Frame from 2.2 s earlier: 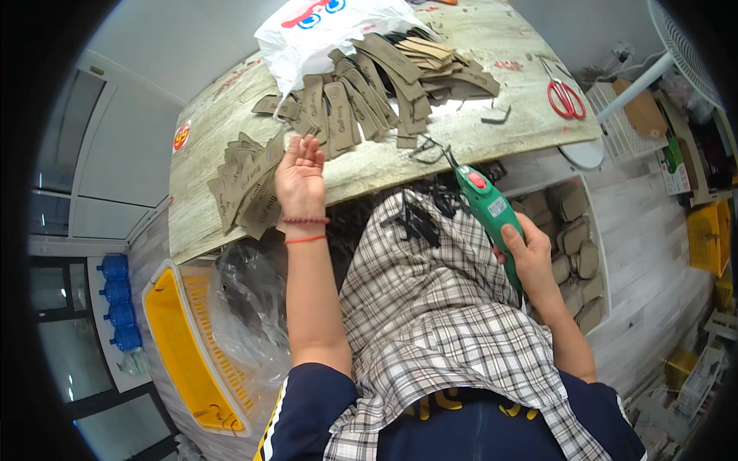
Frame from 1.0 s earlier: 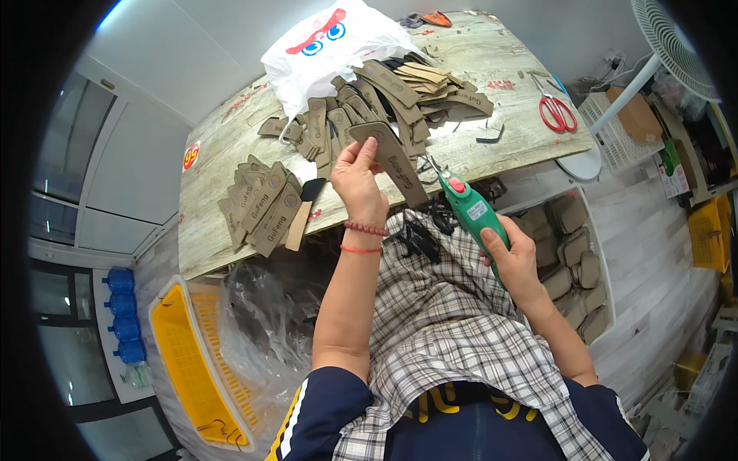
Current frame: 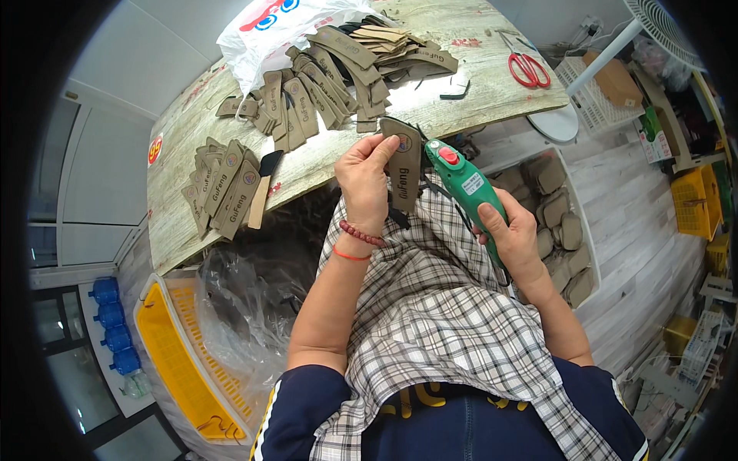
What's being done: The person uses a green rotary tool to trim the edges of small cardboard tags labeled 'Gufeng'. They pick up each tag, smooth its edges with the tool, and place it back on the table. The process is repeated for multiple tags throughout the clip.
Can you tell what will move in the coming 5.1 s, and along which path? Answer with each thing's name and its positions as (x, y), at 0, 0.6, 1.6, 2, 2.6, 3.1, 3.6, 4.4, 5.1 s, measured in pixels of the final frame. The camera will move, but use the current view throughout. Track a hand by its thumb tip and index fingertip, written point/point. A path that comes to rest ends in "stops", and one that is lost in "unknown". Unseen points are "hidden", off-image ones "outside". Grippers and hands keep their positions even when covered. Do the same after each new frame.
brown GuFeng tag: (402, 165) (399, 163) (230, 185) (230, 185) (230, 185) (230, 185) (230, 185) (230, 185) hidden
brown GuFeng tag: hidden hidden (332, 93) (368, 122) (399, 144) (418, 154) (413, 168) (399, 164) (226, 184)
left hand: (395, 139)/(394, 134) (398, 147)/(400, 145) (336, 88)/(310, 73) (347, 103)/(341, 93) (373, 123)/(375, 116) (390, 132)/(396, 129) (402, 143)/(402, 139) (392, 150)/(393, 144) (342, 80)/(319, 83)

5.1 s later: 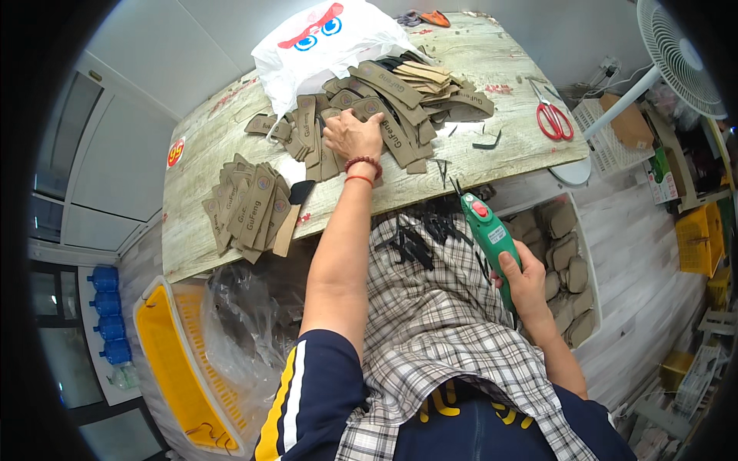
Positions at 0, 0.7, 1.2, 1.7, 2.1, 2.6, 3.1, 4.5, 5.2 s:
brown GuFeng tag: (369, 118) (439, 179) (455, 206) (433, 192) (435, 203) (258, 206) stops
brown GuFeng tag: hidden (367, 115) (367, 115) (367, 115) (367, 115) (367, 115) (368, 117) (435, 204) (432, 213)
left hand: (376, 114)/(354, 114) (417, 153)/(416, 154) (441, 177)/(440, 178) (429, 173)/(431, 169) (436, 189)/(437, 185) (302, 135)/(284, 126) (347, 104)/(334, 104) (433, 175)/(432, 171) (441, 195)/(440, 193)

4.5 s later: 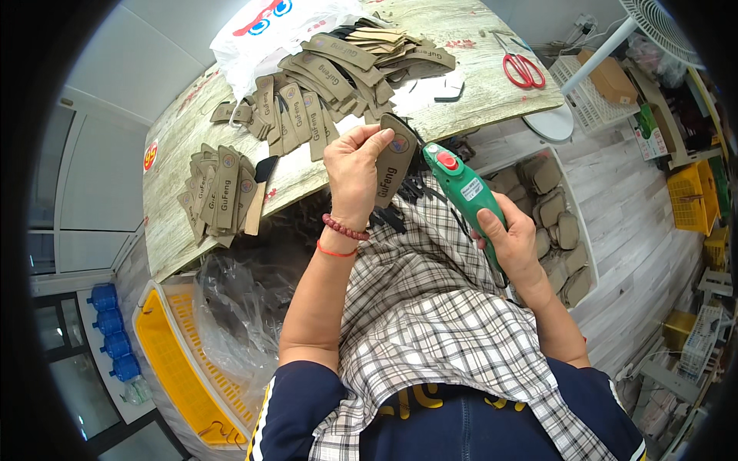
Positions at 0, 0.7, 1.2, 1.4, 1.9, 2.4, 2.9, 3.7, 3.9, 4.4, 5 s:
green electric trimming tool: (468, 192) (469, 190) (467, 190) (461, 191) (456, 186) (453, 186) (463, 183) (462, 187) (463, 186) (459, 188) (479, 189)
brown GuFeng tag: (393, 161) (393, 172) (234, 174) (227, 193) (227, 193) (227, 193) (227, 193) (227, 193) (227, 193) (227, 193) hidden
brown GuFeng tag: (321, 75) (321, 75) (321, 75) (321, 75) (317, 78) (381, 140) (413, 162) (391, 169) (392, 169) (380, 166) (214, 179)
left hand: (390, 132)/(389, 128) (401, 153)/(401, 150) (229, 127)/(221, 120) (298, 83)/(279, 76) (297, 72)/(285, 74) (349, 117)/(354, 115) (388, 133)/(390, 131) (397, 144)/(399, 143) (396, 149)/(398, 147) (395, 148)/(391, 151) (345, 128)/(385, 109)
right hand: (482, 210)/(473, 199) (485, 208)/(476, 198) (480, 207)/(472, 198) (473, 206)/(468, 198) (467, 197)/(463, 189) (464, 203)/(458, 192) (476, 200)/(468, 192) (477, 206)/(469, 196) (479, 204)/(471, 195) (476, 206)/(469, 193) (488, 204)/(481, 198)

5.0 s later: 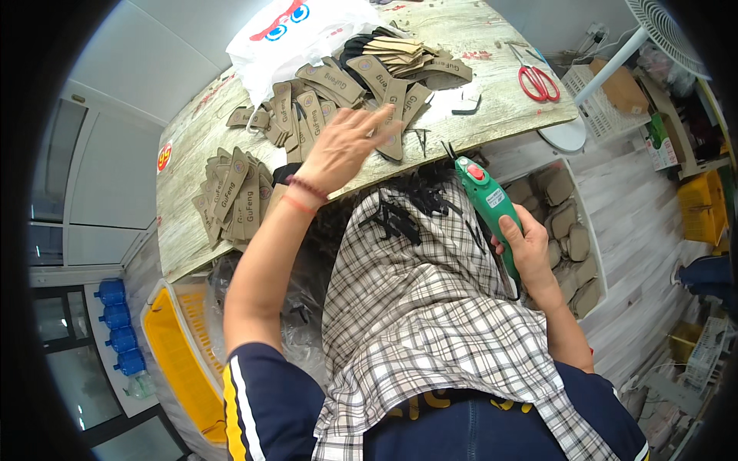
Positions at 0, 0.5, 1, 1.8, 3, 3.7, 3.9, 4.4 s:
green electric trimming tool: (492, 202) (483, 204) (468, 201) (476, 201) (488, 204) (495, 210) (488, 206) (481, 211)
brown GuFeng tag: (392, 115) (366, 112) (407, 164) (430, 195) (253, 166) (239, 186) stops
brown GuFeng tag: (413, 104) (413, 104) (413, 104) (413, 104) (413, 104) (408, 130) (392, 121) (431, 178)
left hand: (361, 139)/(401, 120) (358, 138)/(371, 131) (381, 133)/(380, 132) (414, 160)/(416, 159) (252, 141)/(255, 135) (400, 129)/(418, 123) (390, 126)/(389, 119) (410, 146)/(411, 146)
right hand: (502, 217)/(494, 211) (494, 220)/(487, 212) (480, 218)/(475, 206) (489, 220)/(483, 209) (500, 220)/(492, 211) (504, 226)/(498, 218) (497, 223)/(492, 213) (491, 229)/(486, 217)

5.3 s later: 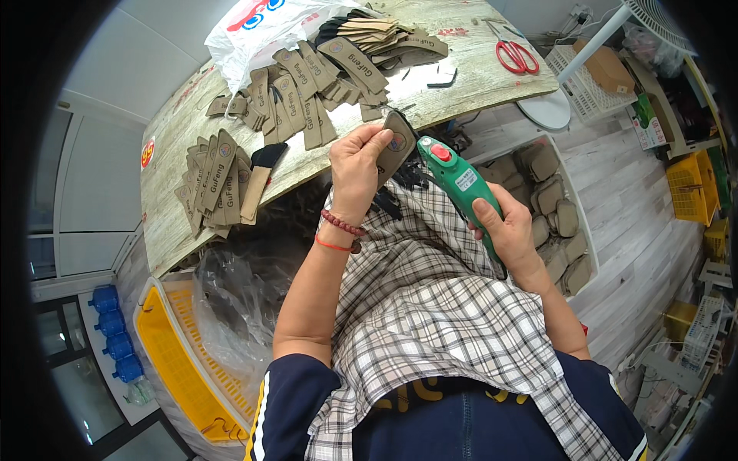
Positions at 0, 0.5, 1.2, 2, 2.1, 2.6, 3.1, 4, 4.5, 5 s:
green electric trimming tool: (462, 183) (463, 176) (472, 170) (454, 198) (454, 196) (457, 201) (445, 191) (458, 185) (436, 159) (451, 177)
brown GuFeng tag: (392, 148) (385, 156) (350, 123) (350, 140) (351, 139) (350, 122) (362, 132) (213, 174) stops
brown GuFeng tag: hidden hidden hidden hidden hidden hidden hidden (297, 63) (325, 108) (395, 144)
left hand: (388, 133)/(395, 133) (389, 142)/(385, 143) (334, 104)/(335, 102) (382, 151)/(376, 148) (384, 153)/(378, 148) (381, 156)/(382, 151) (393, 170)/(394, 163) (302, 56)/(281, 62) (296, 85)/(298, 83) (370, 119)/(371, 118)
right hand: (476, 200)/(469, 192) (478, 194)/(470, 185) (482, 187)/(474, 181) (467, 216)/(463, 204) (467, 215)/(464, 203) (470, 218)/(467, 207) (461, 207)/(456, 198) (469, 199)/(465, 192) (447, 176)/(448, 164) (461, 196)/(460, 184)

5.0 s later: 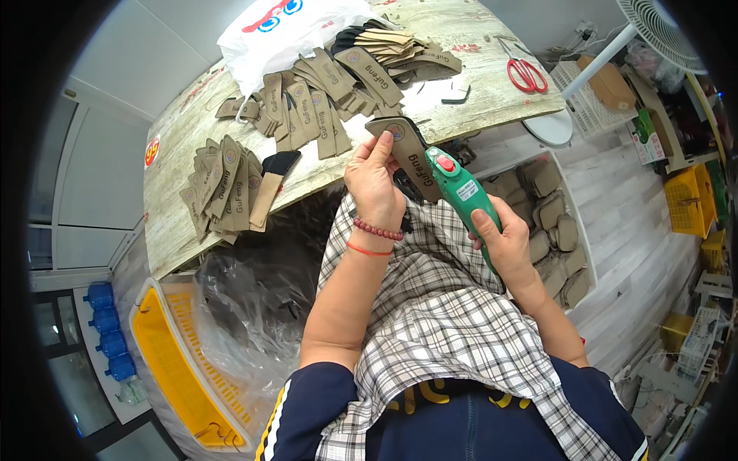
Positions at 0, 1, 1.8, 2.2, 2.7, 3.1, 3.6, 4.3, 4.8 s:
green electric trimming tool: (464, 192) (468, 194) (471, 198) (467, 203) (472, 204) (472, 202) (462, 194) (476, 196) (460, 176)
brown GuFeng tag: (411, 158) (404, 167) (386, 131) (369, 139) (374, 125) (389, 132) (327, 148) (217, 186) (217, 186)
brown GuFeng tag: hidden hidden hidden hidden hidden hidden hidden (323, 73) (347, 116)
left hand: (387, 132)/(388, 131) (401, 147)/(405, 145) (387, 152)/(386, 150) (403, 147)/(396, 143) (408, 152)/(405, 146) (421, 167)/(418, 163) (359, 164)/(354, 156) (330, 63)/(305, 65) (320, 90)/(321, 90)
right hand: (474, 212)/(471, 200) (482, 212)/(475, 202) (483, 216)/(477, 208) (479, 221)/(475, 208) (486, 222)/(481, 212) (486, 221)/(480, 212) (476, 211)/(469, 204) (487, 210)/(481, 204) (471, 192)/(466, 183)

